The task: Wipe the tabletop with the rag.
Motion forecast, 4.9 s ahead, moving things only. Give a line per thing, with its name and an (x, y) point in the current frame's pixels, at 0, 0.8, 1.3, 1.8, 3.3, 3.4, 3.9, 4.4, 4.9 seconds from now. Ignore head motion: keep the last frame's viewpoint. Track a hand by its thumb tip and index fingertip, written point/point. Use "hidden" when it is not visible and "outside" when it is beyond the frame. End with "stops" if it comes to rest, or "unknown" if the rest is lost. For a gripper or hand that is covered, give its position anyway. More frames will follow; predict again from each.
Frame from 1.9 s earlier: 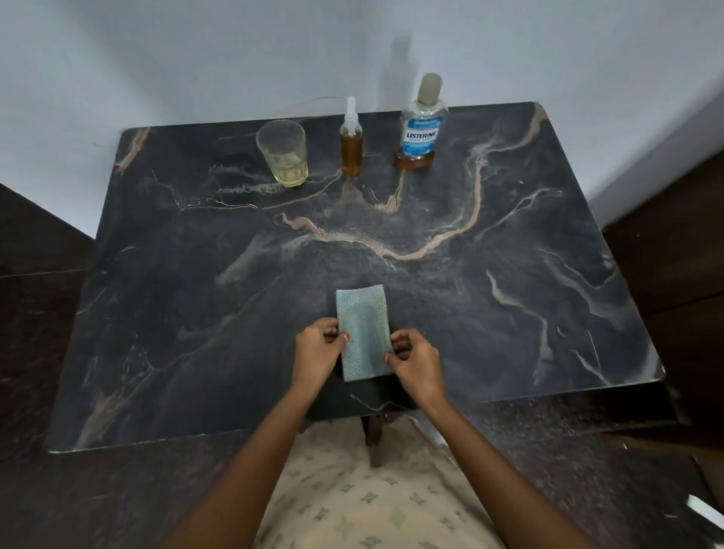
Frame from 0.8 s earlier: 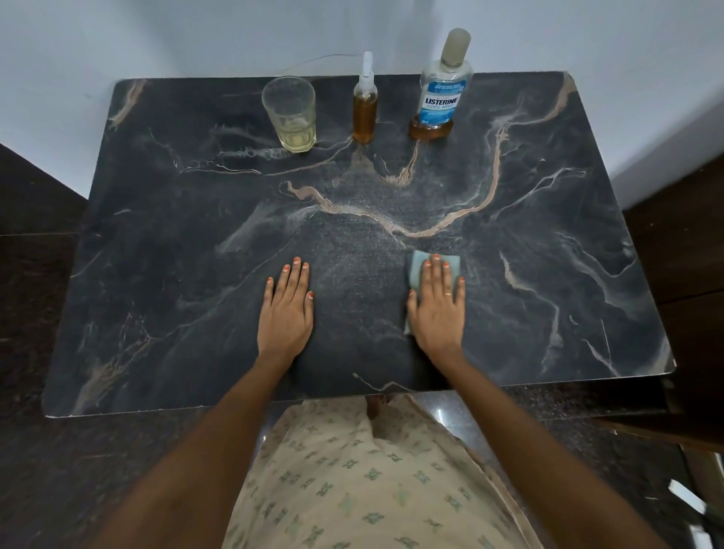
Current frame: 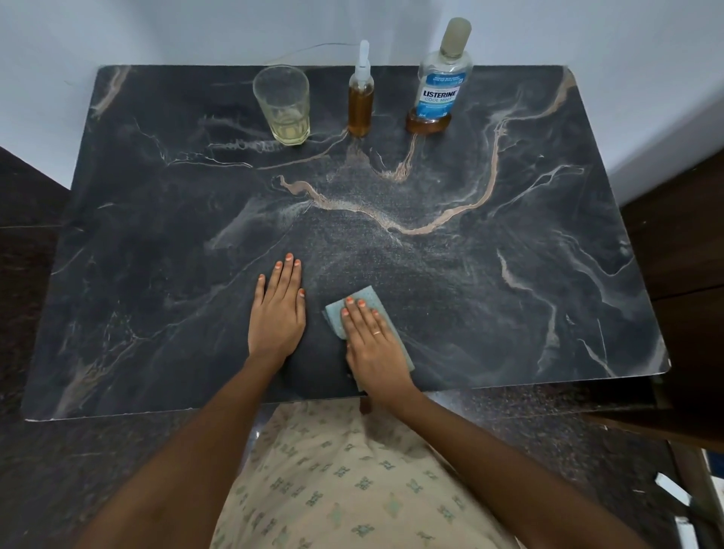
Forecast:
folded blue-green rag: (369, 336) (360, 329) (465, 321) (398, 330) (417, 312) (448, 304) (450, 230) (341, 255) (449, 256)
right hand: (352, 346)/(349, 319) (338, 332)/(336, 299) (448, 317)/(452, 288) (379, 332)/(373, 302) (405, 328)/(394, 303) (432, 313)/(425, 288) (436, 216)/(448, 196) (323, 255)/(319, 227) (436, 250)/(437, 227)

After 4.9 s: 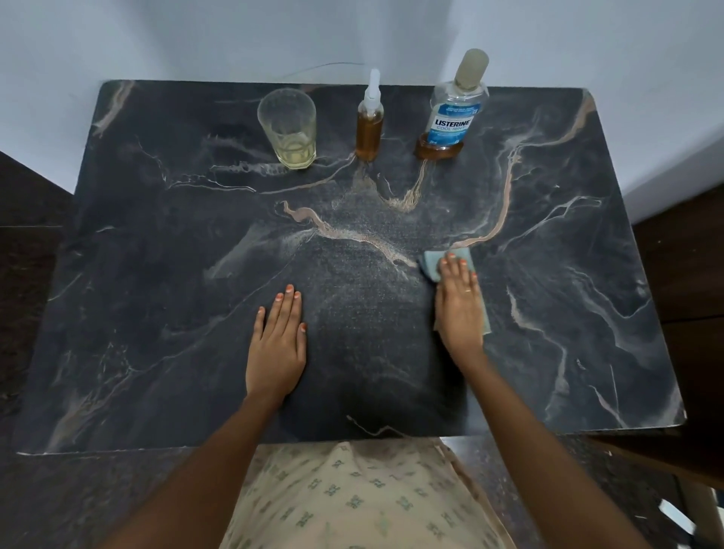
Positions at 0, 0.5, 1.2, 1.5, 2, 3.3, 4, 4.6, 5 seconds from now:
folded blue-green rag: (456, 291) (387, 233) (441, 288) (427, 229) (338, 274) (343, 200) (384, 208) (466, 205) (416, 252)
right hand: (443, 284)/(445, 260) (371, 227)/(374, 200) (432, 293)/(420, 265) (411, 215)/(418, 194) (321, 279)/(310, 255) (329, 203)/(326, 168) (374, 207)/(369, 178) (449, 193)/(457, 175) (399, 253)/(397, 229)

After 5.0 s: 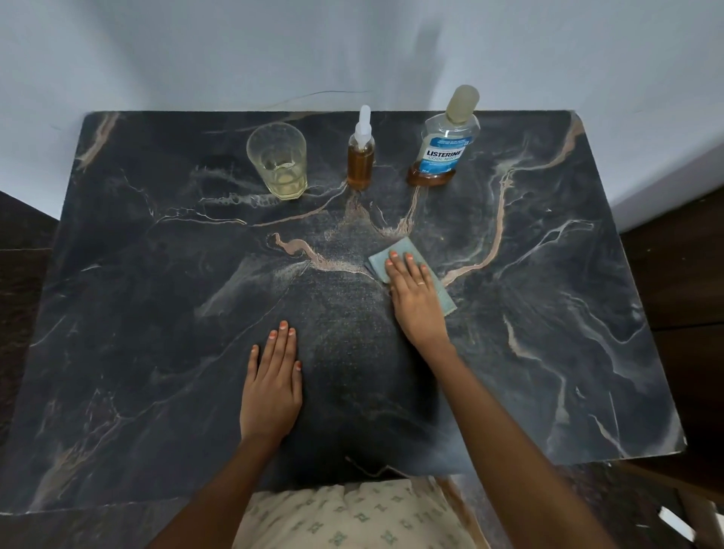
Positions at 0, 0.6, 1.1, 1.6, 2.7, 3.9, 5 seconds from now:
folded blue-green rag: (412, 282) (432, 255) (337, 306) (393, 324) (461, 396) (381, 332) (316, 295)
left hand: (296, 362)/(288, 332) (296, 363)/(288, 333) (295, 364)/(288, 333) (295, 364)/(290, 331) (293, 362)/(288, 330) (298, 360)/(292, 330) (293, 297)/(290, 280)
right hand: (395, 283)/(392, 258) (414, 248)/(419, 224) (326, 316)/(304, 296) (375, 326)/(366, 299) (442, 394)/(440, 365) (363, 328)/(363, 299) (333, 302)/(332, 289)

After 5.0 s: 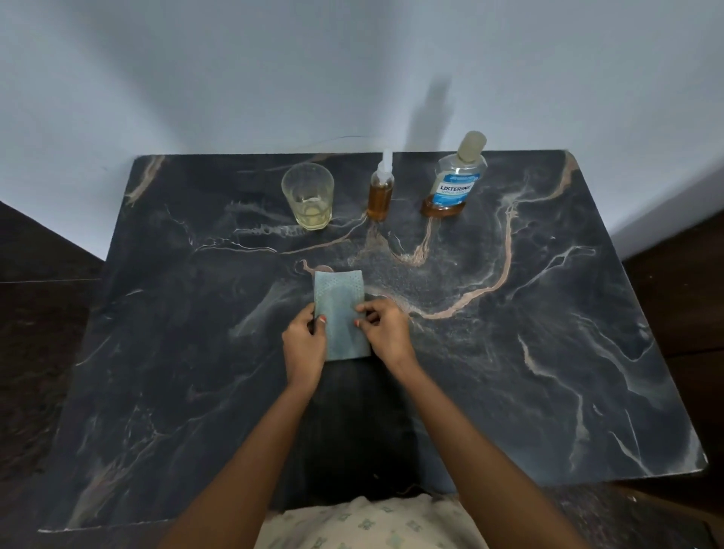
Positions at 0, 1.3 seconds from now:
folded blue-green rag: (342, 315) (246, 218)
left hand: (320, 316)/(317, 301) (239, 241)/(230, 221)
right hand: (357, 322)/(356, 309) (273, 249)/(272, 228)

